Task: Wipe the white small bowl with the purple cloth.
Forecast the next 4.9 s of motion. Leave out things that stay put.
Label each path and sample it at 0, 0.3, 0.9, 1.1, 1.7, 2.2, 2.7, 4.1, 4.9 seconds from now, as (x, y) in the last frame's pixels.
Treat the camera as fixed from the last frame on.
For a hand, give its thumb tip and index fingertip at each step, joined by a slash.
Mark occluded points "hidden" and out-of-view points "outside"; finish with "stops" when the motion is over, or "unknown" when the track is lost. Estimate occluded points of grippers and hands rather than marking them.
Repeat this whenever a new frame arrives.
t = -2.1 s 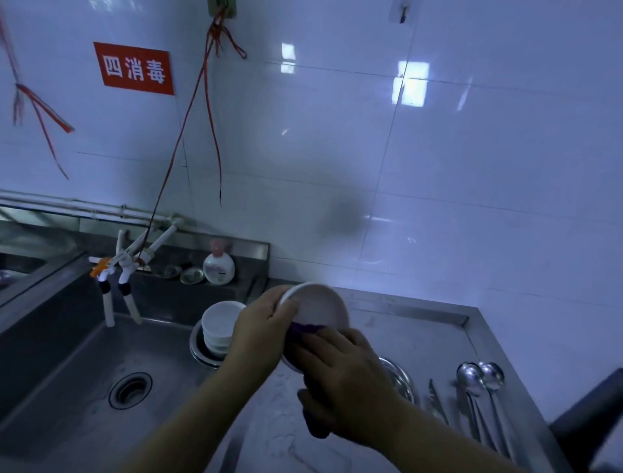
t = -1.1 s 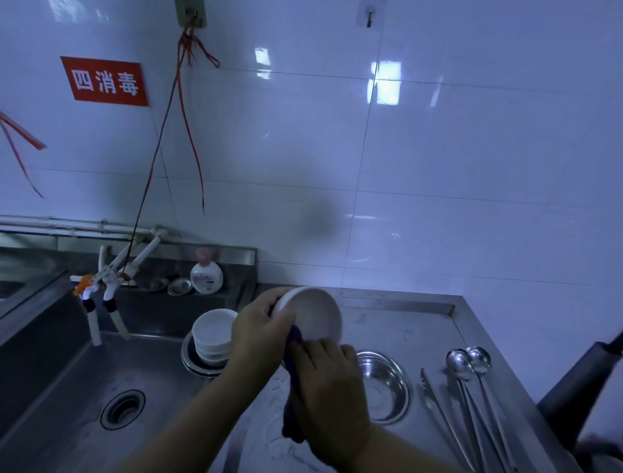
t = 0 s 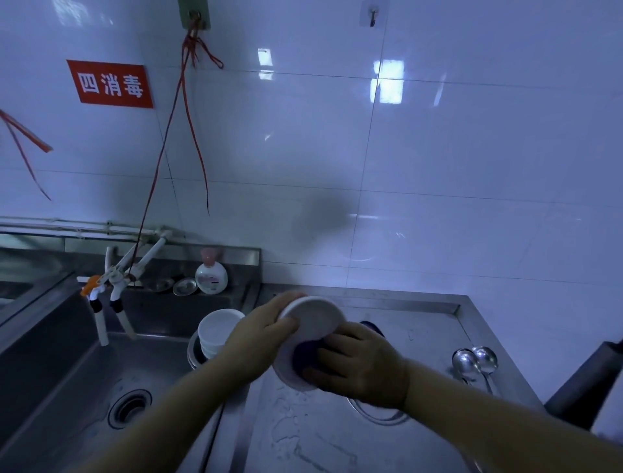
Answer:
small white bowl: (309, 341) (311, 294) (300, 341) (300, 298) (300, 338) (304, 313) (317, 325) (308, 302) (312, 310)
purple cloth: (309, 355) (311, 316) (306, 352) (295, 319) (310, 336) (322, 325) (324, 285) (346, 301) (332, 308)
left hand: (297, 320)/(317, 298) (304, 313)/(292, 285) (289, 326)/(304, 301) (291, 317)/(285, 295) (286, 317)/(308, 309) (303, 354)/(309, 345) (307, 326)/(316, 311) (283, 307)/(299, 292) (299, 304)/(312, 292)
right hand: (312, 359)/(306, 357) (306, 324)/(300, 318) (310, 354)/(303, 355) (288, 332)/(286, 322) (318, 330)/(311, 336) (329, 336)/(317, 316) (327, 298)/(321, 274) (347, 301)/(344, 291) (331, 302)/(329, 277)

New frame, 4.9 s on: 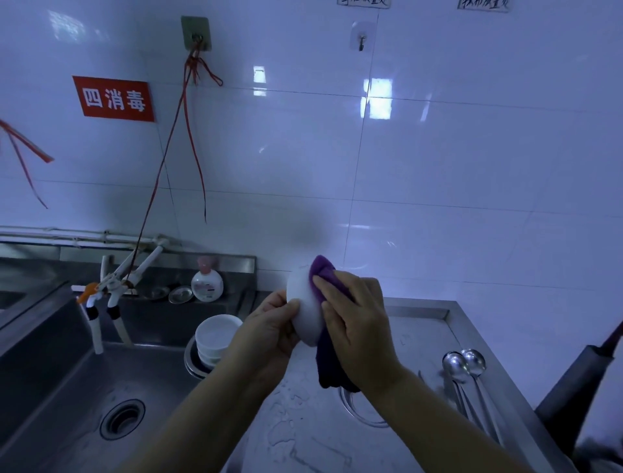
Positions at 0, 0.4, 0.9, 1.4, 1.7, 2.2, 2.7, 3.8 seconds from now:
small white bowl: (309, 305) (307, 292) (307, 291) (308, 299) (311, 313) (295, 333) (311, 317) (219, 321)
purple cloth: (327, 302) (316, 310) (323, 300) (337, 342) (344, 354) (301, 301) (327, 383) (336, 368)
left hand: (297, 301)/(308, 289) (298, 294)/(309, 289) (294, 294)/(309, 291) (282, 302)/(301, 292) (277, 306)/(293, 298) (283, 315)/(292, 307) (290, 311)/(307, 309) (218, 348)/(226, 342)
right hand: (326, 296)/(324, 275) (303, 330)/(304, 304) (307, 315)/(312, 289) (351, 308)/(345, 282) (355, 291)/(338, 272) (298, 313)/(294, 297) (337, 314)/(322, 307) (331, 336)/(323, 330)

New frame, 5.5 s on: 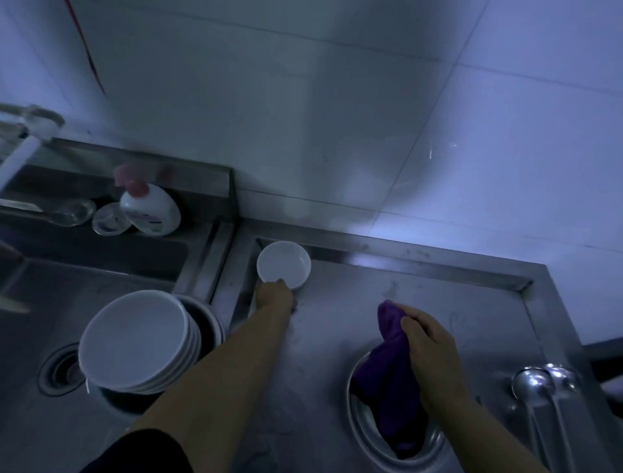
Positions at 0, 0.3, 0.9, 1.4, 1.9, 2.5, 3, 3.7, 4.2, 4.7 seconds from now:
small white bowl: (283, 265) (297, 277) (362, 416) hidden hidden hidden hidden hidden hidden hidden
purple cloth: (391, 382) (392, 403) outside outside hidden hidden hidden hidden hidden hidden
left hand: (283, 280)/(270, 281) (286, 302)/(276, 296) outside/(312, 428) unknown
right hand: (404, 320)/(391, 308) (401, 332)/(387, 324) (416, 408)/(396, 411) outside unknown

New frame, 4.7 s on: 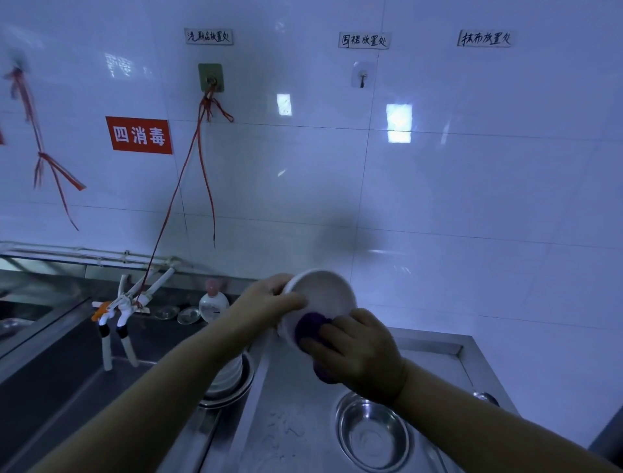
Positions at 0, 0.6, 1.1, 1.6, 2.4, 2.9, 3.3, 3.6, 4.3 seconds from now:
small white bowl: (317, 309) (314, 336) (325, 301) (319, 345) (319, 357) (331, 313) (324, 352) (333, 335) (325, 330)
purple cloth: (312, 332) (310, 355) (313, 326) (324, 356) (328, 365) (322, 338) (328, 363) (347, 364) (356, 353)
left hand: (308, 302)/(312, 288) (299, 319)/(319, 304) (304, 309)/(308, 284) (306, 328)/(325, 313) (304, 348)/(320, 328) (308, 316)/(316, 306) (311, 326)/(315, 324) (317, 355)/(318, 304) (320, 347)/(330, 337)
right hand: (309, 339)/(306, 335) (312, 360)/(306, 358) (298, 342)/(300, 322) (326, 355)/(321, 358) (332, 368)/(327, 371) (312, 346)/(312, 334) (332, 362)/(330, 367) (348, 365)/(340, 361) (344, 309)/(344, 279)

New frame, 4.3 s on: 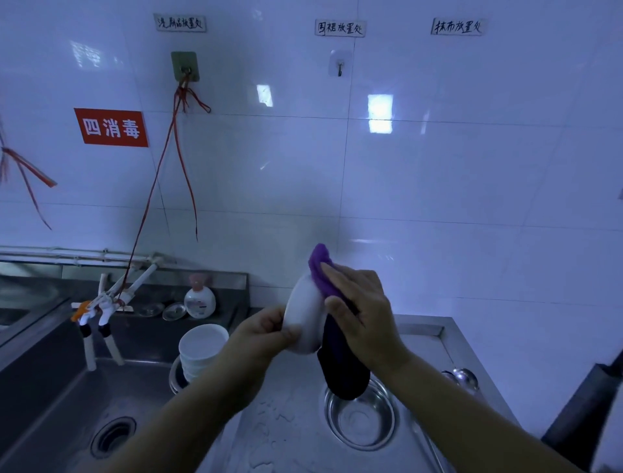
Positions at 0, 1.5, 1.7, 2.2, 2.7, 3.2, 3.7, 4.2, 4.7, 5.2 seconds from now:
small white bowl: (307, 312) (309, 302) (307, 301) (315, 305) (314, 299) (308, 302) (322, 283) (333, 302) (343, 329) (250, 330)
purple cloth: (337, 332) (344, 320) (342, 322) (345, 338) (342, 327) (337, 333) (333, 316) (373, 342) (383, 344) (310, 381)
left hand: (302, 329)/(312, 319) (284, 306)/(302, 292) (284, 307)/(302, 295) (293, 306)/(313, 292) (291, 299)/(311, 285) (288, 301)/(302, 295) (291, 288)/(314, 281) (304, 302)/(319, 288) (332, 326)/(342, 317) (235, 341)/(248, 335)
right hand: (324, 290)/(324, 263) (343, 300)/(340, 287) (346, 285)/(342, 269) (357, 268)/(343, 255) (341, 274)/(339, 254) (333, 312)/(331, 292) (325, 318)/(325, 300) (381, 280)/(368, 264) (367, 287)/(351, 282) (304, 335)/(293, 331)

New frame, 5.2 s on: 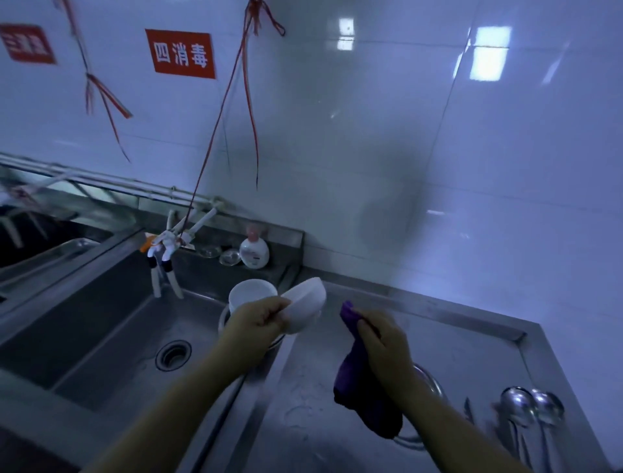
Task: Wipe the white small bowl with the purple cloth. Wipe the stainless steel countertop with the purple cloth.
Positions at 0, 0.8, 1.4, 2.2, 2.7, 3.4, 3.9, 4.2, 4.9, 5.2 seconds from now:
small white bowl: (301, 305) (251, 288) stops
purple cloth: (362, 380) (315, 390) (310, 389) (327, 350) (350, 403) outside (287, 457) (292, 408) (318, 317) (323, 304)
left hand: (283, 318)/(298, 314) (231, 318)/(239, 311) (237, 310)/(245, 305) (319, 357)/(324, 336) (337, 400)/(331, 392) (259, 414)/(264, 399) (234, 470)/(244, 453) (253, 456)/(261, 433) (293, 370)/(296, 352) (293, 365)/(293, 354)
right hand: (362, 323)/(349, 317) (326, 346)/(319, 335) (322, 347)/(316, 337) (344, 336)/(353, 317) (366, 387)/(374, 381) (344, 470)/(342, 460) outside/(250, 445) (267, 416)/(271, 384) (301, 313)/(306, 296) (309, 303)/(312, 287)

